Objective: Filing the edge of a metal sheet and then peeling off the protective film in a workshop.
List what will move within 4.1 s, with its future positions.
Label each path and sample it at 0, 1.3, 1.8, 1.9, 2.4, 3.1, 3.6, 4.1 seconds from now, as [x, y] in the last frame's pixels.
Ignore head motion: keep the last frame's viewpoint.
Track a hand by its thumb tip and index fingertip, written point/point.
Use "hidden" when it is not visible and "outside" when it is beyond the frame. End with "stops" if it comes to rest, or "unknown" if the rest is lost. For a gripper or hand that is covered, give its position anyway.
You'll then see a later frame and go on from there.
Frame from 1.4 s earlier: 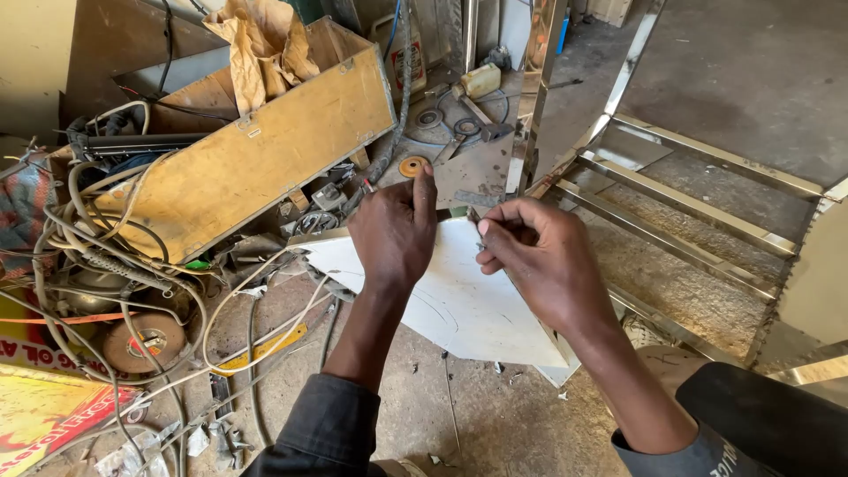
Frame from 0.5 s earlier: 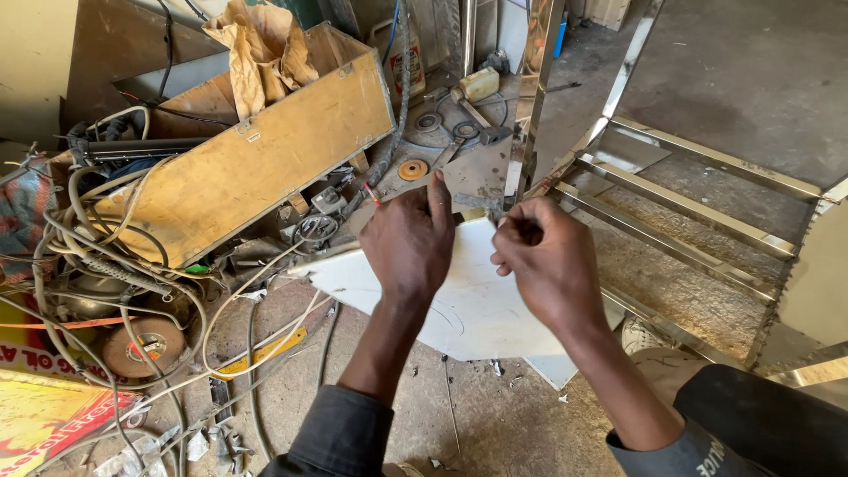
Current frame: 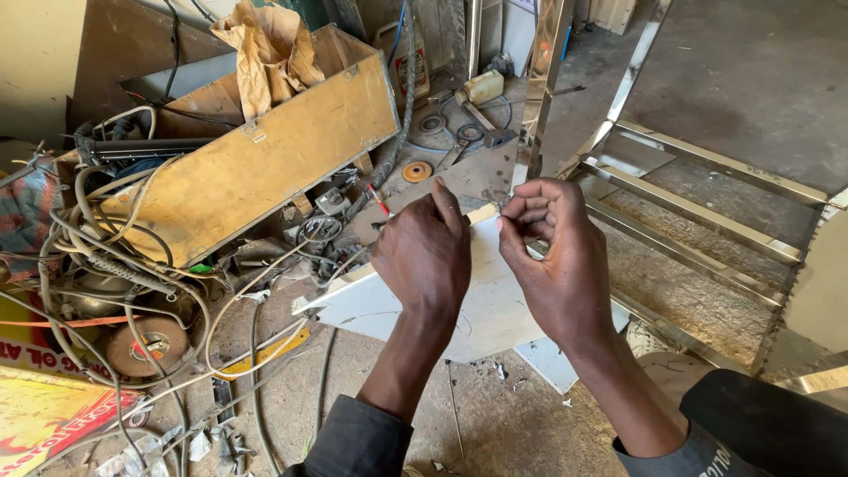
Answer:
white film-covered metal sheet with folded edges: [466, 294] [489, 292] [500, 279] [501, 280] [496, 279] [494, 283] [505, 287] [504, 288]
small strip of protective film: [505, 207] hidden [518, 218] [517, 219] [511, 217] [512, 224] [521, 230] [520, 231]
left hand: [432, 185]/[455, 239] [461, 196]/[472, 236] [505, 221]/[511, 253] [503, 225]/[508, 256] [496, 224]/[503, 252] [496, 231]/[498, 248] [505, 237]/[505, 260] [506, 232]/[498, 258]
right hand: [509, 224]/[526, 192] [524, 209]/[538, 181] [520, 211]/[514, 202] [517, 211]/[509, 204] [520, 209]/[509, 203] [517, 211]/[512, 206] [525, 214]/[524, 210] [528, 219]/[523, 213]

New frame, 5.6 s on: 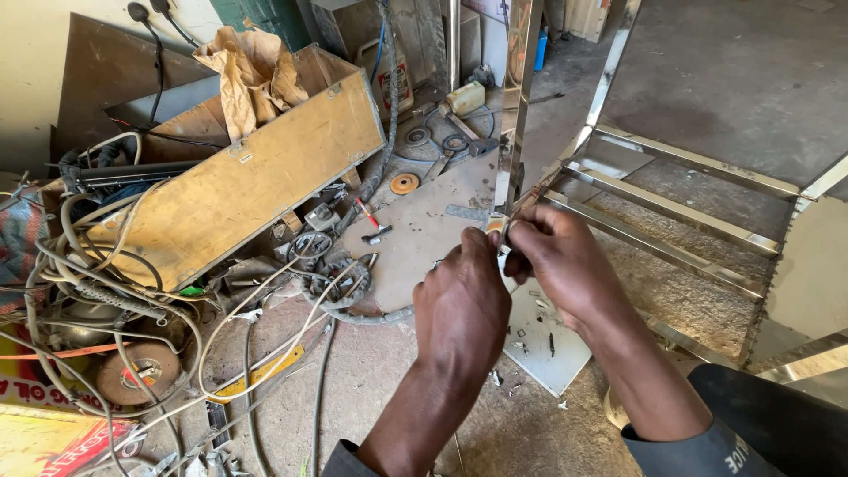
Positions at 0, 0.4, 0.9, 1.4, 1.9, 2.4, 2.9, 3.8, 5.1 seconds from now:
white film-covered metal sheet with folded edges: [490, 294] [473, 303] [484, 307] [484, 307] [477, 303] [487, 304] [480, 301] [471, 304] [469, 307]
small strip of protective film: [505, 246] [487, 230] [492, 239] [492, 239] [483, 231] [494, 235] [494, 221] [493, 225] [498, 231]
left hand: [487, 244]/[492, 261] [470, 234]/[462, 260] [480, 235]/[470, 258] [480, 233]/[471, 258] [469, 229]/[460, 252] [482, 230]/[474, 257] [472, 224]/[464, 251] [466, 221]/[461, 249] [471, 225]/[460, 258]
right hand: [509, 234]/[502, 233] [503, 228]/[498, 217] [507, 228]/[505, 227] [506, 225]/[503, 225] [502, 226]/[494, 216] [515, 221]/[518, 220] [508, 222]/[520, 201] [512, 220]/[497, 213] [511, 233]/[511, 230]

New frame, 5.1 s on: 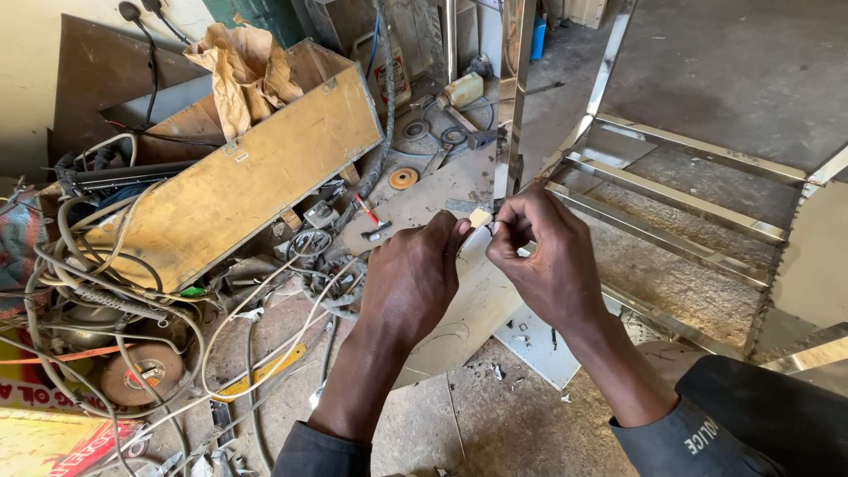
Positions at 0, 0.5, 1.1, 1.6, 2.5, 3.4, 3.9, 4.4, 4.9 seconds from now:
white film-covered metal sheet with folded edges: [462, 305] [457, 301] [458, 303] [454, 302] [456, 302] [431, 299] stops
small strip of protective film: [492, 227] [482, 223] [496, 223] [476, 222] [471, 225] [473, 204] [486, 213] [504, 208] [470, 214]
left hand: [463, 221]/[452, 254] [453, 216]/[447, 250] [457, 215]/[450, 248] [454, 216]/[446, 249] [450, 216]/[441, 250] [415, 206]/[410, 238] [428, 212]/[419, 245] [424, 215]/[418, 247] [422, 218]/[419, 252]
right hand: [505, 228]/[504, 224] [491, 219]/[489, 210] [505, 219]/[509, 211] [487, 223]/[495, 208] [483, 225]/[475, 217] [473, 229]/[473, 201] [480, 227]/[489, 210] [495, 220]/[505, 208] [471, 232]/[473, 207]

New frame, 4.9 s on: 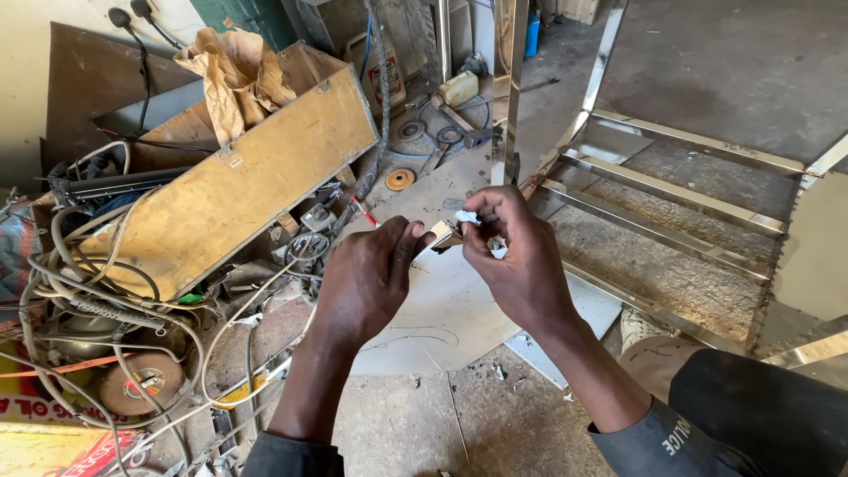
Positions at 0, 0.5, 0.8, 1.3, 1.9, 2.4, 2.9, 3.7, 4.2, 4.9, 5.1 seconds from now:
small strip of protective film: [466, 217] [445, 231] [443, 237] [445, 249] [433, 257] [437, 255] [437, 256] [439, 257] [448, 255] [459, 266] [446, 262]
left hand: [417, 223]/[415, 257] [400, 213]/[388, 259] [397, 213]/[387, 276] [400, 213]/[378, 278] [403, 211]/[385, 279] [408, 209]/[392, 274] [403, 209]/[391, 275] [408, 209]/[396, 275] [406, 207]/[394, 274] [413, 209]/[395, 275] [406, 207]/[390, 274]
right hand: [468, 235]/[469, 210] [442, 245]/[446, 213] [441, 247]/[443, 217] [449, 259]/[440, 245] [442, 259]/[441, 258] [444, 256]/[445, 253] [444, 258]/[443, 258] [449, 257]/[448, 259] [458, 249]/[450, 263] [459, 259]/[457, 269] [451, 255]/[449, 268]

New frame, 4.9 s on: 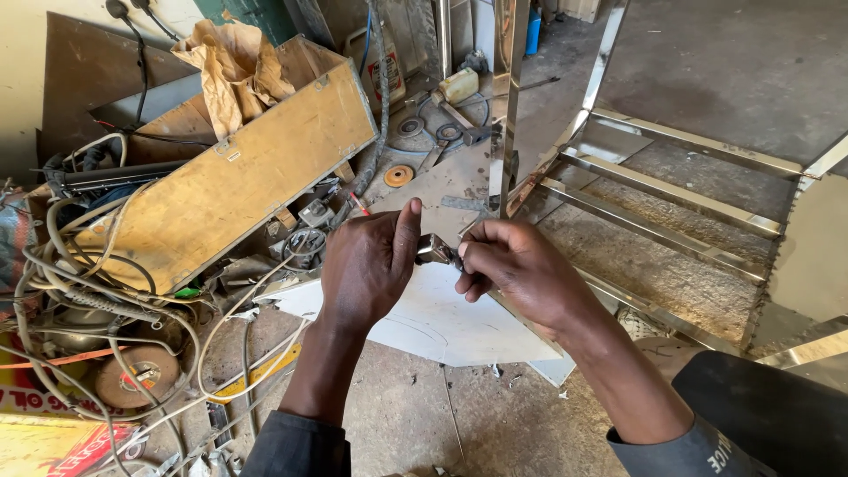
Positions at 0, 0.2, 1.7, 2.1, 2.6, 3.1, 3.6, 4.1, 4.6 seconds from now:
white film-covered metal sheet with folded edges: [431, 310] [425, 310] [411, 302] [415, 310] [413, 315] [412, 318] [398, 313] [405, 315] [406, 315]
small strip of protective film: [458, 260] [446, 255] hidden [433, 239] [426, 241] [419, 242] [412, 244] [426, 237] hidden
left hand: [414, 201]/[394, 267] [406, 200]/[390, 267] [383, 187]/[374, 257] [408, 194]/[419, 247] [411, 199]/[423, 228] [408, 199]/[420, 235] [399, 191]/[409, 237] [418, 196]/[421, 238] [419, 200]/[420, 239]
right hand: [459, 253]/[456, 263] [451, 248]/[448, 262] [449, 241]/[454, 237] [434, 240]/[437, 224] [439, 236]/[433, 243] [426, 234]/[422, 232] [415, 254]/[419, 247] [428, 239]/[422, 218] [428, 236]/[423, 242]

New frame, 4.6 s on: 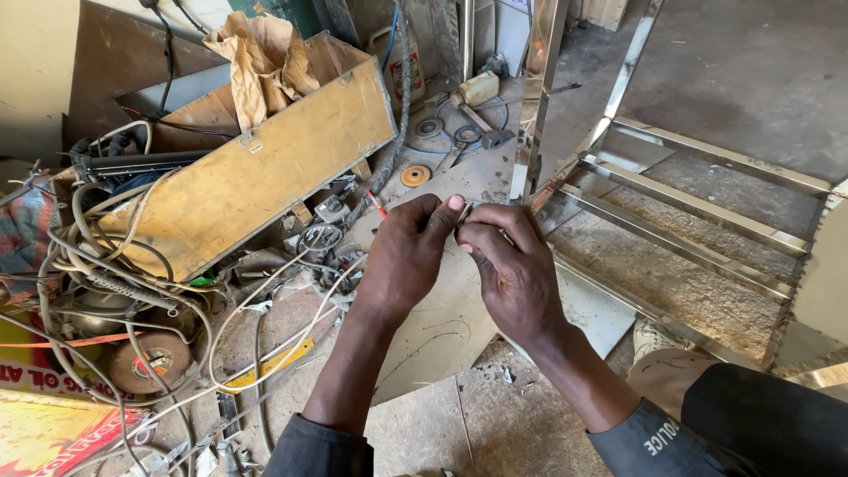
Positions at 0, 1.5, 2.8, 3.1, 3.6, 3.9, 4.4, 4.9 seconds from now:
small strip of protective film: hidden [470, 224] [491, 225] [492, 222] [495, 220] [492, 215] [490, 219] [499, 239]
left hand: [454, 200]/[451, 239] [456, 199]/[457, 239] [458, 197]/[446, 243] [456, 196]/[445, 247] [456, 197]/[439, 250] [456, 193]/[444, 247] [450, 191]/[439, 249] [457, 201]/[441, 255]
right hand: [464, 237]/[459, 242] [471, 234]/[471, 236] [502, 224]/[501, 215] [488, 225]/[476, 208] [487, 225]/[476, 214] [491, 220]/[484, 205] [488, 224]/[481, 210] [490, 233]/[489, 232]

